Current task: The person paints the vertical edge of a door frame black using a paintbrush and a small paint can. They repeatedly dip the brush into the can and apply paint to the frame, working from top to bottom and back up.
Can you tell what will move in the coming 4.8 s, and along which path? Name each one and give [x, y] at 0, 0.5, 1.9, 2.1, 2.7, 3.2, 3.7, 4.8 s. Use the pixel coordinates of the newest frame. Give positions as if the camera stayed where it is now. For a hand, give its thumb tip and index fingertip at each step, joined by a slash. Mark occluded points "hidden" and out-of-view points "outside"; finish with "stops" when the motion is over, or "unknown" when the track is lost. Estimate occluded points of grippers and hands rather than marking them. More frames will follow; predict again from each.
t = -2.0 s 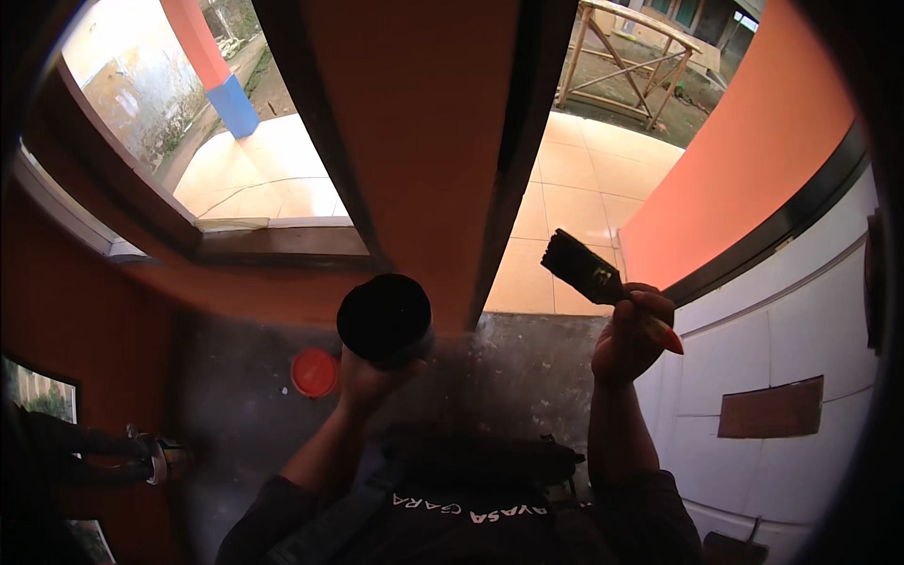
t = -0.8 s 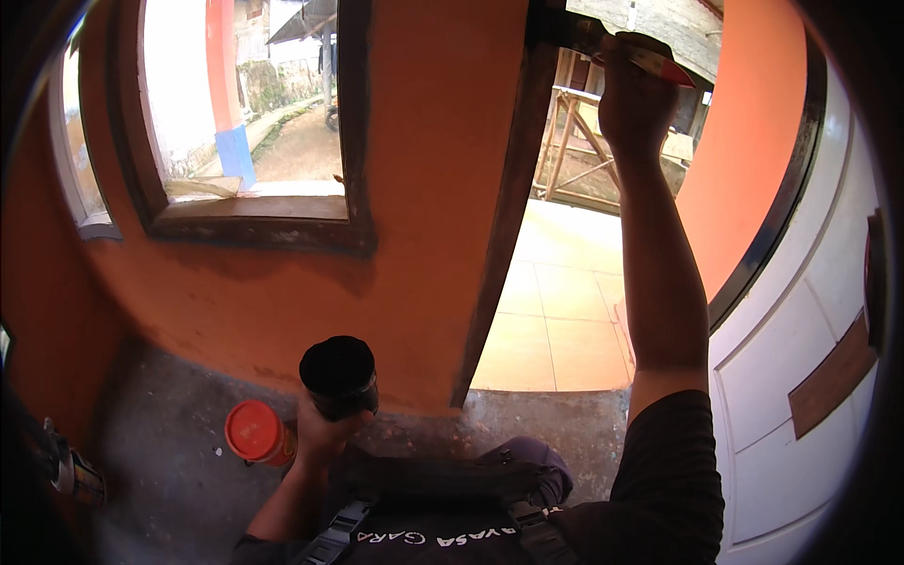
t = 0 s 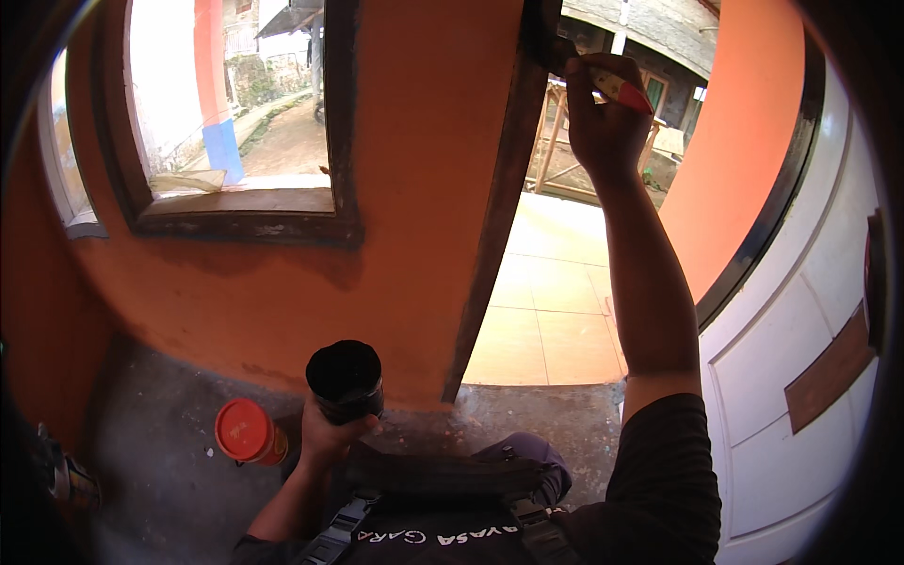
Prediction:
paintbrush with red-tipped handle: [579, 71] [572, 78] [591, 84] [588, 59] [563, 124] [554, 148] [542, 183] [546, 180]
right hand: [569, 62]/[580, 62] [562, 79]/[575, 75] [580, 81]/[593, 81] [570, 55]/[590, 52] [551, 117]/[562, 114] [539, 144]/[550, 138] [528, 183]/[540, 177] [533, 175]/[543, 172]

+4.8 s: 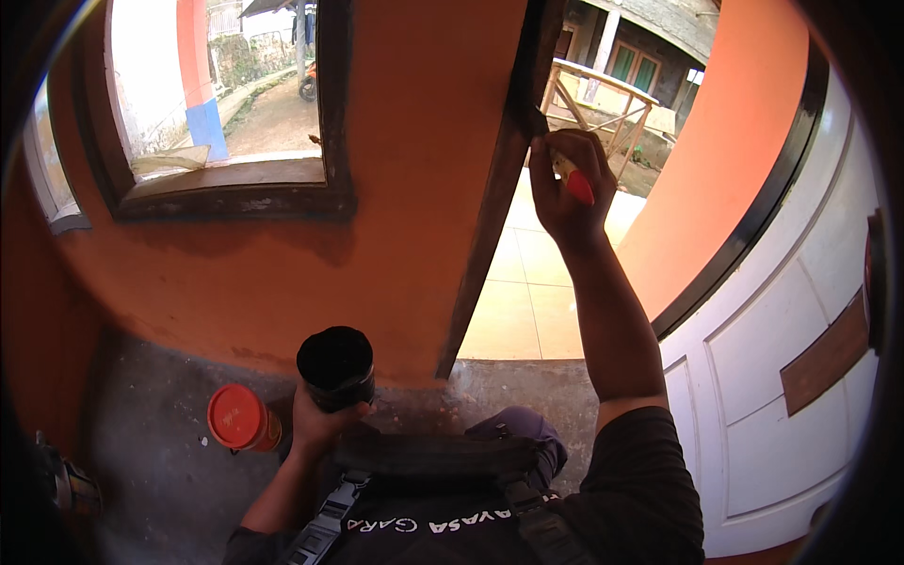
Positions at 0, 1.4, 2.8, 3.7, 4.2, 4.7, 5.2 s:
paintbrush with red-tipped handle: [551, 148] [446, 356] [473, 287] [421, 360] [418, 371] [439, 326] [463, 270]
small black paint can: [336, 367] [411, 379] [412, 350] [423, 384] [416, 390] [414, 376] [409, 346]
left hand: [367, 408]/[333, 357] [418, 419]/[383, 338] [428, 405]/[396, 325] [432, 420]/[403, 339] [430, 426]/[398, 343] [420, 423]/[389, 342] [424, 406]/[400, 327]
right hand: [537, 143]/[548, 140] [438, 386]/[436, 360] [505, 252]/[490, 250] [426, 381]/[414, 365] [424, 387]/[410, 375] [438, 350]/[426, 327] [486, 234]/[476, 221]

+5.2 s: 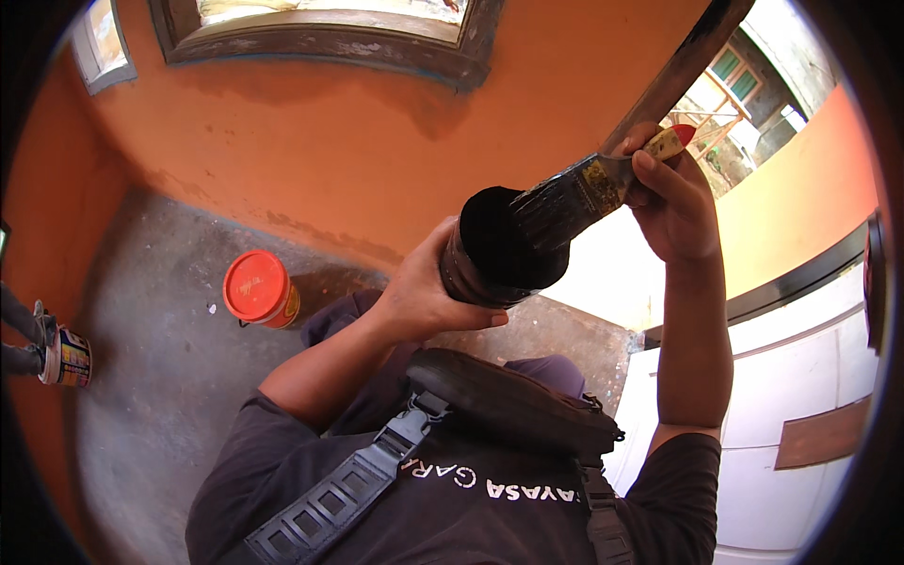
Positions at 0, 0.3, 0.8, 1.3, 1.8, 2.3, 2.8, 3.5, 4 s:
paintbrush with red-tipped handle: [605, 184] [603, 188] [591, 224] [603, 194] [757, 107] [749, 89] [740, 98] [719, 114] [696, 135]
small black paint can: [503, 247] [512, 243] [511, 236] [489, 238] [463, 248] [454, 256] [463, 258] [459, 260] hidden
left hand: [504, 319]/[494, 224] [511, 311]/[501, 219] [513, 299]/[507, 227] [500, 297]/[491, 226] [477, 314]/[470, 242] [468, 322]/[459, 249] stops
right hand: [646, 157]/[630, 141] [612, 183]/[618, 165] [576, 240]/[592, 222] [625, 189]/[622, 183] [770, 122]/[770, 118] [754, 96]/[751, 94] [734, 98]/[732, 102] [714, 111]/[727, 113] [688, 132]/[702, 133]

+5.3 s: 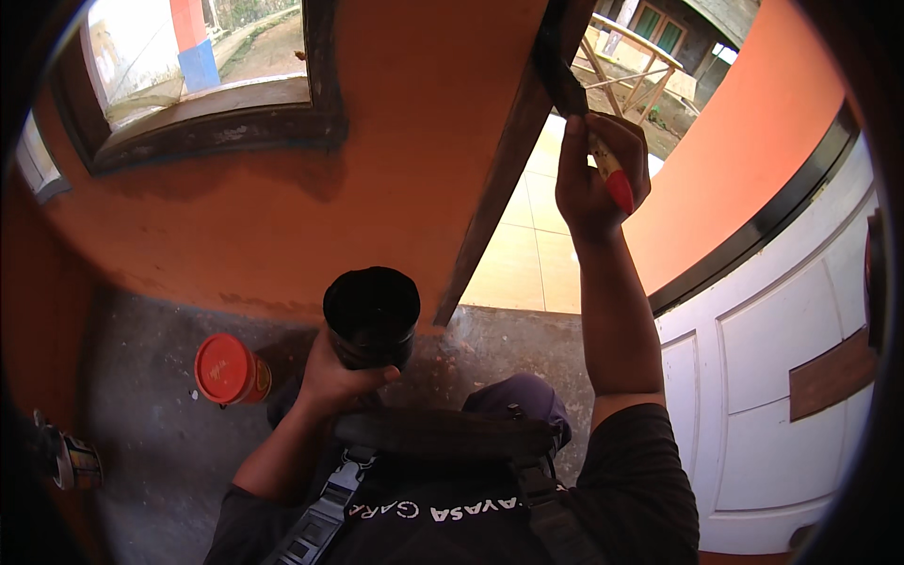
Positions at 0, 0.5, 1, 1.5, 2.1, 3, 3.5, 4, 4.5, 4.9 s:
paintbrush with red-tipped handle: [582, 120] [568, 140] [558, 167] [592, 150] [573, 138] [543, 190] [591, 180] [589, 148] [577, 166] [565, 187]
right hand: [570, 116]/[590, 117] [557, 137]/[574, 138] [545, 161]/[559, 163] [578, 144]/[602, 145] [559, 134]/[581, 134] [531, 184]/[548, 182] [579, 186]/[601, 183] [580, 153]/[599, 148] [568, 170]/[584, 165] [555, 187]/[570, 184]

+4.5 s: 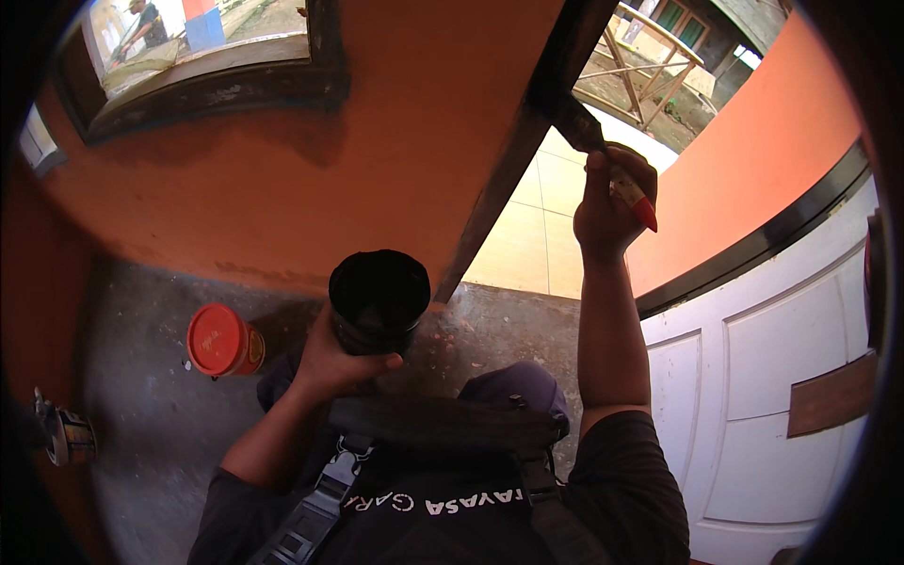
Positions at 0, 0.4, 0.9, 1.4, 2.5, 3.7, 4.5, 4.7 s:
paintbrush with red-tipped handle: [599, 151] [584, 172] [559, 200] [595, 159] [536, 202] [526, 210] [513, 231] [510, 244]
small black paint can: [379, 301] [378, 303] [375, 305] [379, 305] [369, 306] [362, 307] stops
left hand: [393, 361]/[371, 290] [395, 363]/[374, 292] [392, 366]/[369, 292] [396, 367]/[372, 290] [384, 366]/[361, 291] [377, 364]/[353, 295] stops
right hand: [589, 155]/[607, 150] [574, 171]/[591, 169] [554, 202]/[568, 200] [582, 159]/[608, 159] [525, 200]/[541, 200] [517, 206]/[529, 208] [502, 228]/[514, 232] [502, 240]/[513, 243]

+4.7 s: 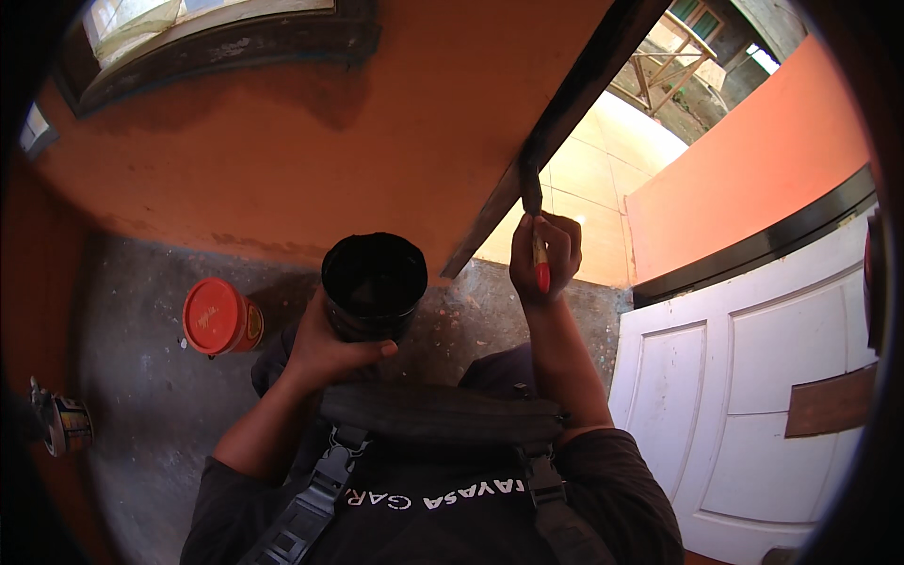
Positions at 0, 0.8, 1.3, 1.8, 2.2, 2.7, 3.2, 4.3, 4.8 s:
paintbrush with red-tipped handle: [535, 222] [544, 206] [532, 220] [521, 237] [566, 208] [528, 223] [518, 238] [562, 270] [589, 249]
small black paint can: [373, 285] [370, 285] [369, 288] [367, 290] [373, 287] [370, 288] [374, 290] [385, 252] [390, 246]
left hand: [390, 349]/[363, 272] [389, 350]/[361, 271] [388, 352]/[359, 271] [387, 353]/[359, 273] [391, 352]/[365, 272] [390, 352]/[362, 272] [395, 352]/[366, 270] [409, 313]/[404, 235] [419, 308]/[413, 230]
right hand: [526, 217]/[539, 221] [533, 201]/[548, 206] [520, 212]/[533, 217] [513, 234]/[525, 239] [554, 203]/[572, 210] [516, 215]/[530, 221] [508, 236]/[518, 243] [564, 271]/[572, 276] [594, 250]/[598, 254]

